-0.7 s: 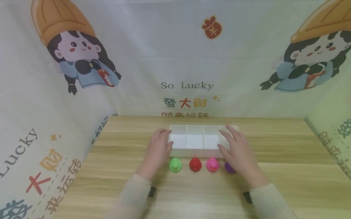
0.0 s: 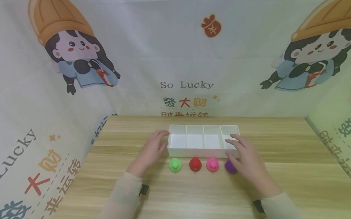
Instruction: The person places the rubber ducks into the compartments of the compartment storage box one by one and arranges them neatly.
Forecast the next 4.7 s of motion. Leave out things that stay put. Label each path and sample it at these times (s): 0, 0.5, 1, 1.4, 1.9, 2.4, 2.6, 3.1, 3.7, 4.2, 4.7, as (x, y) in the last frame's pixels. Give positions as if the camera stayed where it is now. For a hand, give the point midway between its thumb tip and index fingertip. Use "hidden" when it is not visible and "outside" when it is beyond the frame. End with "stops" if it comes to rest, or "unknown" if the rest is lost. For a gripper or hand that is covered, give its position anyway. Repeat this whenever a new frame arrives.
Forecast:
purple rubber duck: (231, 166) (231, 166) (231, 166) (231, 166) (232, 166) (231, 166) (231, 166) (230, 166) (229, 163) (228, 160) (223, 158)
right hand: (218, 143) (223, 150) (226, 155) (224, 162) (225, 164) (224, 164) (224, 164) (223, 163) (221, 160) (220, 158) (216, 157)

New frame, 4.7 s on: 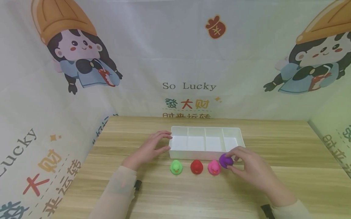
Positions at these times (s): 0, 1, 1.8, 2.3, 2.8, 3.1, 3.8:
purple rubber duck: (226, 161) (214, 155) (202, 151) (197, 148) (192, 146) (189, 144) (184, 142)
right hand: (218, 159) (208, 153) (197, 149) (193, 147) (188, 145) (184, 143) (179, 140)

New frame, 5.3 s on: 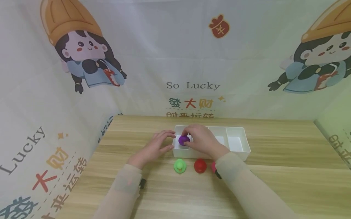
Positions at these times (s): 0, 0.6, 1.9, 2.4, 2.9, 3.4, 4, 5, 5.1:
right hand: (178, 138) (178, 138) (178, 140) (176, 138) (176, 136) (180, 136) (185, 136) (199, 139) (201, 140)

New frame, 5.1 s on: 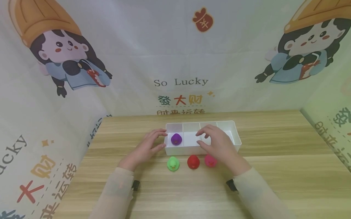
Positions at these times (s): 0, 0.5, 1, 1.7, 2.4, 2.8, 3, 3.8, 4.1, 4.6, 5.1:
pink rubber duck: (211, 161) (211, 161) (211, 161) (211, 161) (210, 161) (211, 160) (210, 161) (209, 159) (209, 157) (208, 155) (206, 152)
right hand: (192, 137) (197, 141) (202, 145) (202, 153) (203, 158) (203, 159) (202, 158) (201, 156) (202, 155) (202, 152) (200, 150)

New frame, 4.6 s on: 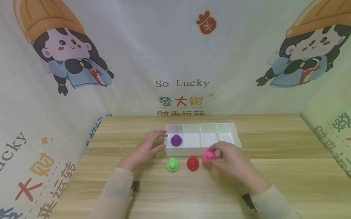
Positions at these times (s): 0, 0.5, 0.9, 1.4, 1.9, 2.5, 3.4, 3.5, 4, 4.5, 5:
pink rubber duck: (209, 156) (208, 153) (206, 151) (203, 146) (199, 143) (197, 141) (193, 138) stops
right hand: (202, 154) (200, 152) (199, 149) (196, 144) (192, 141) (191, 139) (187, 136) stops

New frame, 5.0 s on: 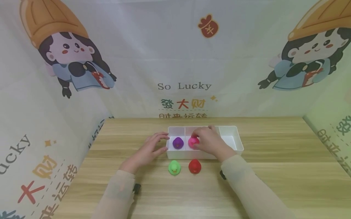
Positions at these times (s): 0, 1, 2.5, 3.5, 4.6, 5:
right hand: (187, 140) (187, 141) (189, 143) (191, 154) (189, 164) (189, 164)

